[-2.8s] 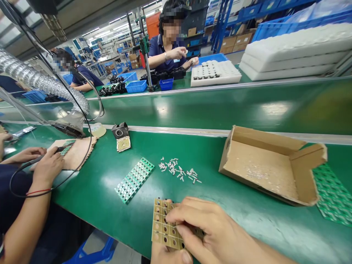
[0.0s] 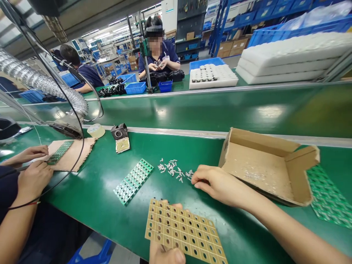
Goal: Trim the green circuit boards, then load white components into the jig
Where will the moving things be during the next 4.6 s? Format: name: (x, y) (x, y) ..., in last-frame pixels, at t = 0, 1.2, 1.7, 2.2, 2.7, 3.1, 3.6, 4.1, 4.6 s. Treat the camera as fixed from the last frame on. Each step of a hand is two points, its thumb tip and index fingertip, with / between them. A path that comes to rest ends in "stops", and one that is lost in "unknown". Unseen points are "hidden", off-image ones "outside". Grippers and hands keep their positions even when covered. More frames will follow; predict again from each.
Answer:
tan perforated circuit board panel: (184, 231) (177, 219) (179, 219) (183, 221) (184, 224) (185, 229) (176, 226) stops
small white component: hidden hidden hidden hidden hidden (181, 221) (176, 235) stops
left hand: (173, 220)/(175, 204) (173, 234)/(154, 202) (163, 224)/(153, 203) (168, 224)/(159, 203) (174, 231)/(165, 204) (184, 247)/(173, 202) (188, 253)/(172, 204) (188, 252)/(170, 205) (187, 253)/(171, 206)
right hand: (198, 180)/(195, 186) (194, 190)/(192, 195) (193, 186)/(193, 191) (192, 185)/(188, 188) (184, 212)/(180, 213) (179, 225)/(184, 228) (181, 231)/(184, 245) stops

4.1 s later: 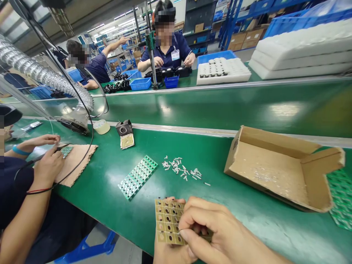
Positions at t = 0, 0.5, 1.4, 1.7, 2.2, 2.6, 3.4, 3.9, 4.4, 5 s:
left hand: (192, 250)/(174, 203) (191, 251)/(175, 204) (193, 255)/(174, 204) (191, 244)/(178, 204) (193, 245)/(179, 205) (187, 239)/(180, 205) (193, 254)/(176, 204) (193, 258)/(175, 204) (181, 241)/(183, 207) (190, 249)/(177, 205)

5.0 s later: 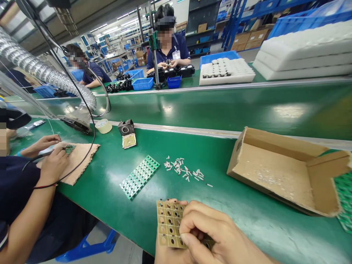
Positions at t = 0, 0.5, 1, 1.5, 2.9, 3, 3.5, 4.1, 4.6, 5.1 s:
tan perforated circuit board panel: (179, 226) (181, 227) (182, 226) (179, 226) (187, 227) (190, 227) (181, 232) (177, 237) stops
left hand: (192, 250)/(179, 206) (196, 259)/(178, 206) (193, 256)/(178, 199) (191, 259)/(177, 196) (171, 242)/(168, 202) (131, 189)/(135, 172) (55, 128)/(63, 127) (61, 148)/(60, 139) (62, 145)/(61, 139) (62, 130)/(64, 138)
right hand: (188, 231)/(188, 246) (190, 235)/(190, 251) (191, 229)/(189, 239) (186, 225)/(187, 242) (198, 185)/(194, 191) (195, 192)/(194, 203) (194, 200)/(193, 211) (195, 204)/(195, 214) stops

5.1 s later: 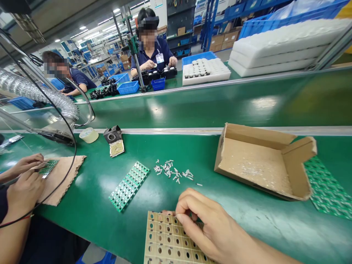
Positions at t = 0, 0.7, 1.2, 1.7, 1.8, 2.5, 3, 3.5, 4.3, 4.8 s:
tan perforated circuit board panel: (177, 243) (177, 244) (179, 242) (180, 240) (180, 240) (180, 237) (182, 236) (179, 239) (177, 243) (177, 244)
left hand: (37, 147)/(41, 156) (109, 197)/(124, 202) unknown
right hand: (184, 211)/(185, 223) (183, 211)/(185, 224) (184, 219)/(181, 224) (199, 178)/(198, 185) (205, 177)/(204, 184) (193, 188)/(188, 192) (178, 220)/(184, 225) (179, 218)/(180, 230) (184, 220)/(183, 233) (183, 219)/(184, 233)

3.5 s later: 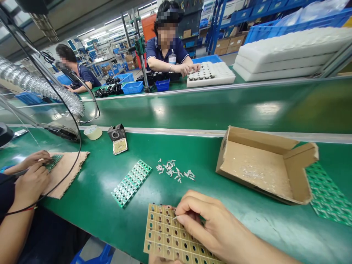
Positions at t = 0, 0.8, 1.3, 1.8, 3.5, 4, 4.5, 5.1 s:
left hand: (39, 167)/(40, 159) (41, 164)/(29, 156) (42, 165)/(32, 159) (59, 163)/(56, 168) unknown
right hand: (182, 214)/(182, 225) (186, 215)/(185, 228) (185, 214)/(186, 228) (185, 215)/(185, 229) (192, 183)/(189, 185) (181, 226)/(185, 233) (183, 222)/(185, 233) (184, 224)/(185, 234)

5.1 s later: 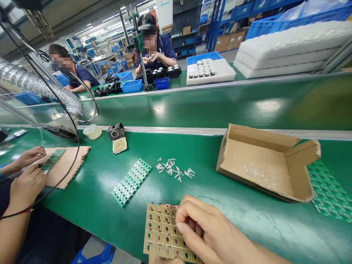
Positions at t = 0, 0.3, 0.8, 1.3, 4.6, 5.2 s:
tan perforated circuit board panel: (174, 235) (174, 235) (173, 234) (172, 235) hidden (182, 233)
left hand: (44, 140)/(58, 139) (36, 151)/(49, 149) (141, 211)/(138, 197) (49, 159)/(45, 160) unknown
right hand: (183, 223)/(184, 233) (183, 221)/(185, 233) (182, 226)/(180, 232) (181, 225)/(179, 239) (185, 171)/(178, 172) (188, 172)/(185, 178)

